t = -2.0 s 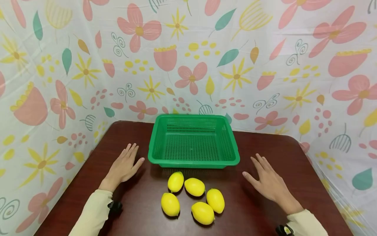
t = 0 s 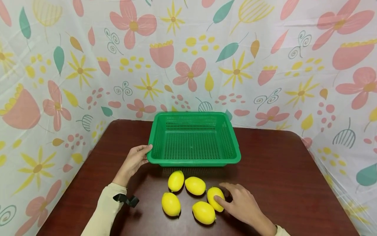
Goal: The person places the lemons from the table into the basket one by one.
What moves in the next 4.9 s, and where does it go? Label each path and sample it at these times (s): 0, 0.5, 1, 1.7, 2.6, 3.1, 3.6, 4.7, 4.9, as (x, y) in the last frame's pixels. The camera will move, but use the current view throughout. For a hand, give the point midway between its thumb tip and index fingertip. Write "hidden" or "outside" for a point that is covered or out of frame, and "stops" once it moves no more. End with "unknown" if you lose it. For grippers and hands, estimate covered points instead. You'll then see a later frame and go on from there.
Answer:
yellow lemon: (216, 199) (217, 199) (219, 198) (223, 191) (225, 150) (216, 133) (210, 132) (208, 133) (207, 132)
right hand: (221, 192) (220, 194) (221, 192) (225, 188) (228, 148) (219, 132) (213, 131) (211, 132) (210, 131)

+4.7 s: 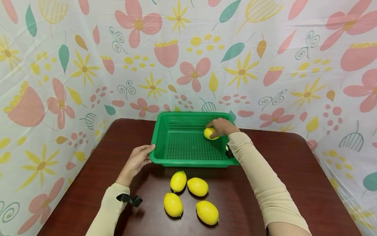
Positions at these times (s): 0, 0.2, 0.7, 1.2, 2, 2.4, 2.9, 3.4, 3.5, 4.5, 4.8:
yellow lemon: (207, 212) (207, 212) (207, 212) (207, 212) (207, 212) (207, 212) (208, 210) (210, 197) (210, 191) (204, 137) (201, 130)
right hand: (214, 132) (213, 132) (213, 127) (222, 150) (210, 209) (209, 213) (211, 211) (214, 198) (215, 192) (208, 138) (205, 131)

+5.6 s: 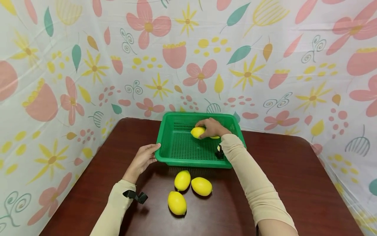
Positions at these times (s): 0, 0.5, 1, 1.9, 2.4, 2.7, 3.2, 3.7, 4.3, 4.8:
yellow lemon: (201, 186) (201, 186) (201, 186) (201, 186) (201, 186) (201, 186) (202, 186) (201, 186) (203, 186) (201, 173)
right hand: (203, 132) (203, 133) (205, 127) (214, 173) (210, 183) (207, 184) (205, 184) (205, 186) (205, 187) (204, 174)

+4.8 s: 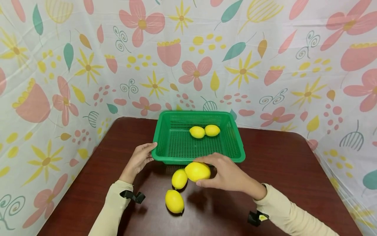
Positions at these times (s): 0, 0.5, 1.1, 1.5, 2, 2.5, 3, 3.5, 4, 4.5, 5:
yellow lemon: (197, 172) (194, 142) (184, 126) (181, 126) (180, 128) stops
right hand: (200, 172) (197, 143) (188, 126) (185, 126) (184, 128) (184, 131) (185, 123) (189, 137) (186, 172) (178, 193) (175, 199)

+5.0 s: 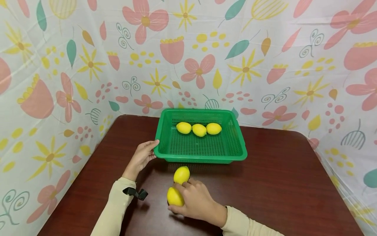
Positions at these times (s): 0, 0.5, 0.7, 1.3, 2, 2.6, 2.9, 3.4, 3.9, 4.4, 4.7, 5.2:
yellow lemon: (176, 197) (175, 198) (177, 199) (183, 190) (194, 160) (196, 134) (195, 132) (193, 133) (191, 135) (192, 138) stops
right hand: (178, 197) (178, 198) (179, 199) (185, 190) (195, 160) (199, 134) (198, 132) (196, 133) (195, 136) (195, 136) (195, 131) (197, 142)

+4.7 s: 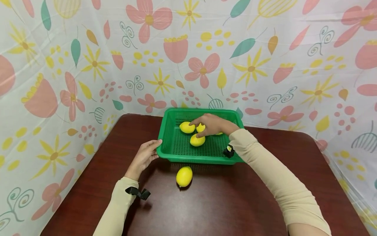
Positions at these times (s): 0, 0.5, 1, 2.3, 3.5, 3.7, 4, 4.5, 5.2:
yellow lemon: (184, 176) (184, 176) (184, 176) (182, 177) (183, 181) (184, 183) (186, 182) (201, 158) (213, 134)
right hand: (198, 131) (200, 143) (194, 181) (186, 180) (188, 184) (188, 185) (190, 183) (203, 159) (215, 135)

